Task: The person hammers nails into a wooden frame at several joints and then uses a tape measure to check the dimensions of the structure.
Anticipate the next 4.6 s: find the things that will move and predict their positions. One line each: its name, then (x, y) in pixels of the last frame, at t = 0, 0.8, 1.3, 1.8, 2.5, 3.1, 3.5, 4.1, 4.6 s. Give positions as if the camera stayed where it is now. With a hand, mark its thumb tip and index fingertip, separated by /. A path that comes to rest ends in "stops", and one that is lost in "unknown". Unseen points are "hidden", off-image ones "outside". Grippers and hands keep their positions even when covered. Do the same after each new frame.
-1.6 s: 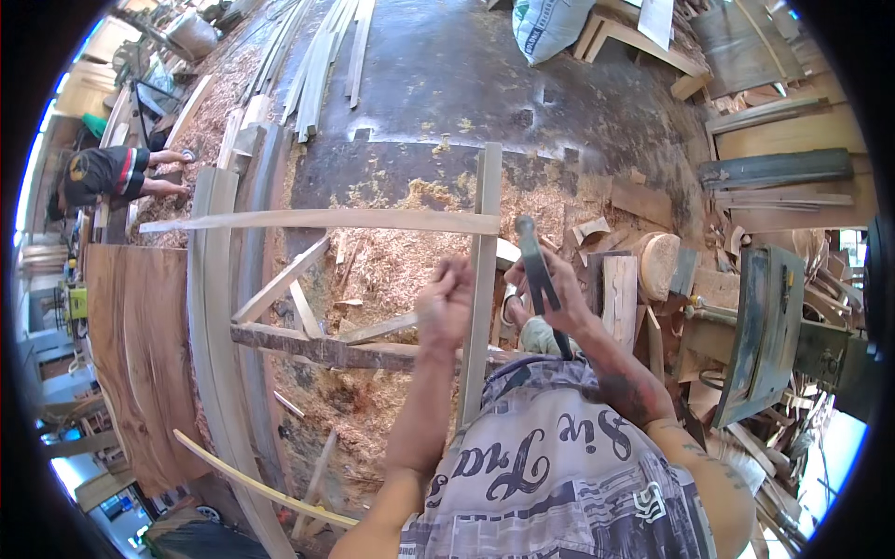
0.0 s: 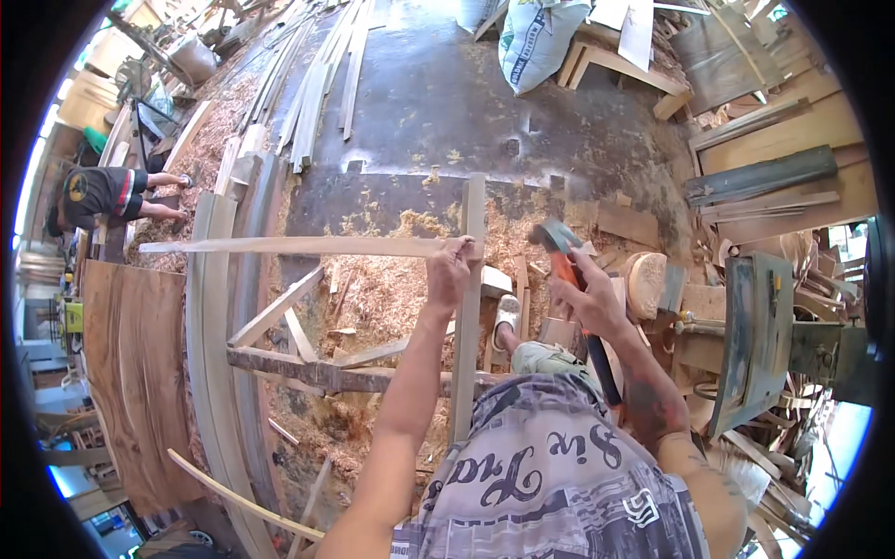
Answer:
claw hammer with orange and black handle: (571, 284) (552, 274) (638, 209) (546, 256) (761, 204) (830, 238) (603, 209) (595, 191) (544, 266)
left hand: (469, 244)/(471, 239) (474, 248)/(477, 243) (408, 207)/(416, 191) (413, 219)/(413, 222) (410, 223)/(408, 227) (415, 216)/(412, 216) (411, 216)/(408, 218) (409, 216)/(407, 218) (417, 211)/(413, 216)
right hand: (554, 282)/(558, 283) (545, 287)/(537, 302) (658, 239)/(621, 265) (550, 261)/(556, 280) (723, 241)/(670, 231) (807, 274)/(727, 230) (607, 252)/(596, 260) (602, 248)/(584, 249) (551, 277)/(550, 297)

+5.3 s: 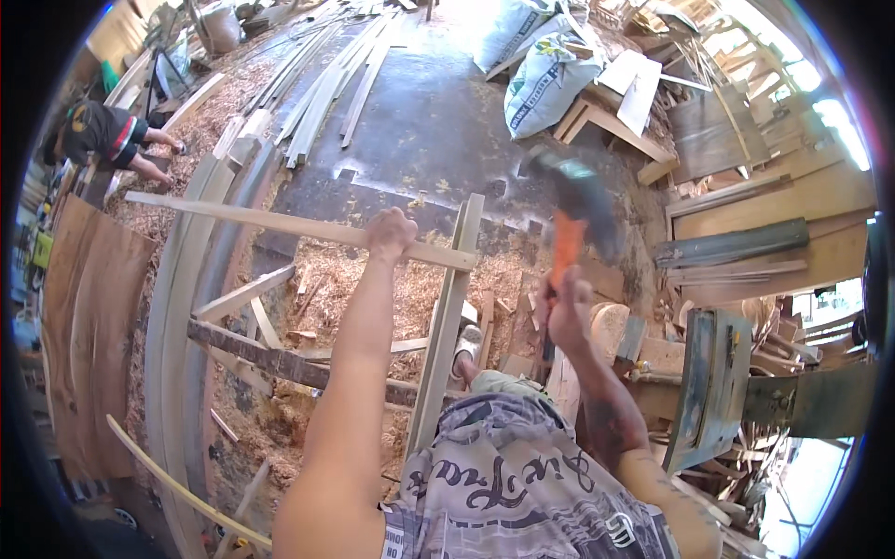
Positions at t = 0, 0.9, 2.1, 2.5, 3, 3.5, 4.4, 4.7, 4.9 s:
claw hammer with orange and black handle: (565, 259) (616, 370) (446, 505) outside (308, 548) (298, 546) outside stops
long thin wooden strip: (182, 493) (182, 493) (303, 547) (288, 558) (289, 550) (261, 545) (282, 558) (282, 558) (269, 557)
left hand: (408, 226)/(404, 229) (299, 375)/(292, 358) outside outside outside outside outside stops
right hand: (561, 274)/(541, 312) (600, 370)/(603, 388) (459, 513)/(474, 503) outside (315, 557)/(320, 549) (307, 558)/(312, 551) outside stops

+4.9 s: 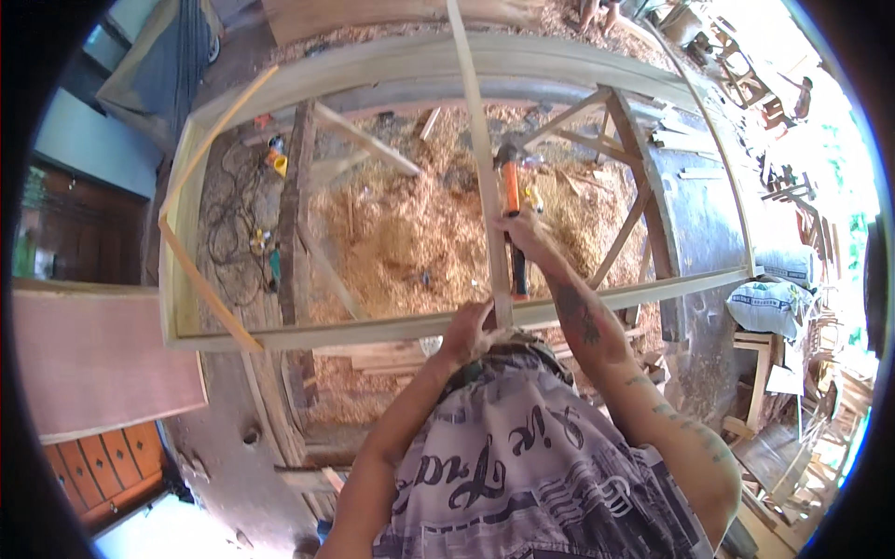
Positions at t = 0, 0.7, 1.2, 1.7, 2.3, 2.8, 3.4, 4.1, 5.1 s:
claw hammer with orange and black handle: (513, 210) (511, 215) (511, 214) (513, 214) (513, 217) (548, 229) (601, 335) (558, 388) (537, 378)
long thin wooden strip: (484, 161) (483, 152) (481, 189) (485, 190) (487, 187) (482, 181) (480, 175) (481, 171) (490, 188)
left hand: (503, 333)/(490, 298) (499, 331)/(491, 302) (500, 332)/(492, 299) (503, 332)/(493, 297) (495, 328)/(486, 297) (481, 315)/(476, 293) (497, 312)/(506, 311) (504, 322)/(505, 320) (514, 247)/(502, 236)
right hand: (490, 218)/(495, 228) (491, 218)/(497, 231) (491, 215)/(497, 229) (492, 216)/(499, 231) (492, 216)/(496, 229) (532, 228)/(526, 237) (594, 348)/(591, 354) (546, 392)/(547, 395) (550, 395)/(541, 405)

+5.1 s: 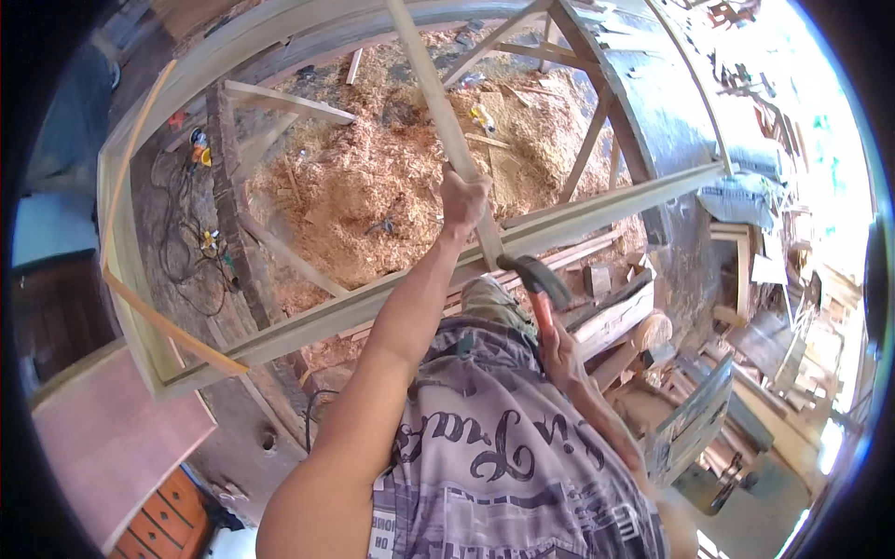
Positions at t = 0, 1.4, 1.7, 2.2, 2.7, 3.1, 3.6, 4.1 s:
claw hammer with orange and black handle: (545, 319) (621, 352) (600, 303) (571, 297) (582, 282) (588, 242) (616, 218) (614, 207)
long thin wooden strip: (442, 119) (437, 107) (428, 105) (434, 101) (439, 121) (439, 121) (439, 112) (437, 107)
left hand: (486, 178)/(468, 169) (486, 178)/(469, 170) (480, 177)/(463, 170) (481, 181)/(470, 181) (472, 241)/(480, 249) (458, 245)/(466, 268) (457, 202)/(453, 214) (467, 178)/(456, 186)
right hand: (565, 337)/(555, 346) (613, 367)/(587, 345) (599, 321)/(575, 336) (569, 308)/(560, 328) (591, 293)/(573, 317) (598, 243)/(591, 273) (615, 221)/(618, 238) (613, 218)/(618, 224)

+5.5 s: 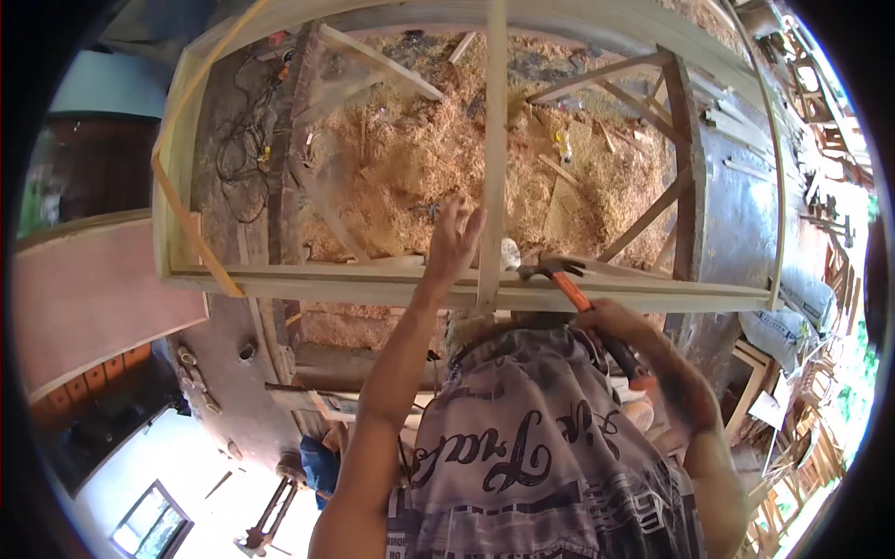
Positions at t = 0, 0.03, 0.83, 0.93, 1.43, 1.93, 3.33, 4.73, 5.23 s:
claw hammer with orange and black handle: (587, 307) (584, 306) (565, 284) (561, 274) (535, 283) (551, 262) (541, 271) (532, 294) (597, 258)
long thin wooden strip: (496, 140) (496, 140) (496, 140) (496, 140) (496, 140) (487, 130) (466, 131) (445, 116) (419, 155)
left hand: (484, 219)/(473, 215) (488, 217)/(471, 208) (373, 270)/(346, 264) (370, 276)/(344, 269) (364, 272)/(339, 268) (509, 177)/(449, 148) (486, 187)/(456, 173) (465, 184)/(443, 177) (429, 205)/(408, 200)
right hand: (576, 319)/(586, 325) (574, 318)/(584, 324) (563, 297)/(570, 290) (564, 292)/(568, 288) (553, 286)/(554, 287) (547, 276)/(542, 276) (542, 288)/(533, 281) (563, 299)/(545, 306) (608, 276)/(597, 261)

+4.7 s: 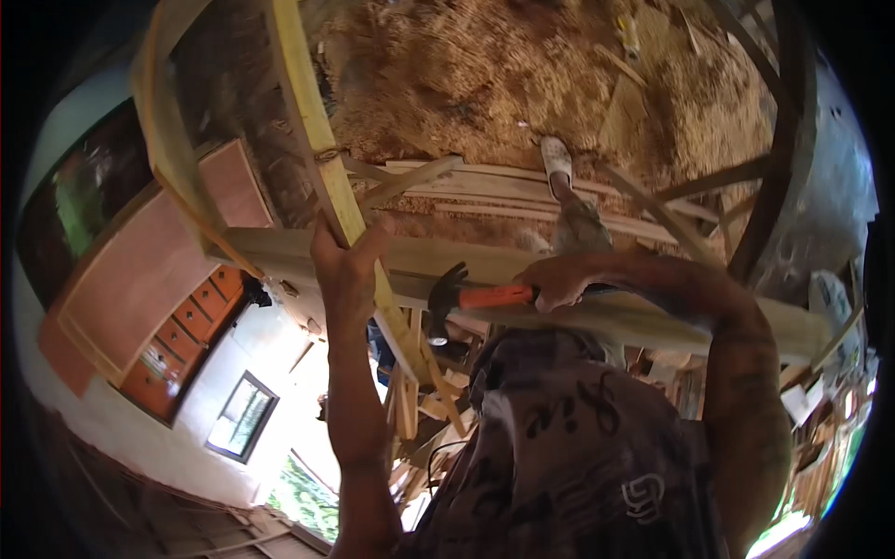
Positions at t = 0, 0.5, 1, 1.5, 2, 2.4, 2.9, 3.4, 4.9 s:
claw hammer with orange and black handle: (515, 295) (599, 277) (539, 414) (442, 381) (414, 393) (420, 360) (419, 372) (418, 356) (496, 527)
long thin wooden strip: (322, 161) (323, 197) (278, 285) (288, 288) (277, 295) (271, 321) (264, 344) (265, 341) (299, 472)
left hand: (386, 223)/(368, 205) (382, 206)/(362, 198) (407, 252)/(366, 228) (404, 260)/(414, 241) (407, 254)/(414, 239) (404, 257)/(410, 239) (399, 259)/(406, 242) (407, 256)/(410, 241) (334, 212)/(299, 226)
right hand: (544, 314)/(531, 305) (600, 311)/(603, 276) (532, 437)/(540, 424) (432, 368)/(444, 381) (402, 382)/(417, 391) (411, 346)/(416, 361) (408, 355)/(411, 371) (413, 341)/(410, 359) (491, 536)/(493, 511)

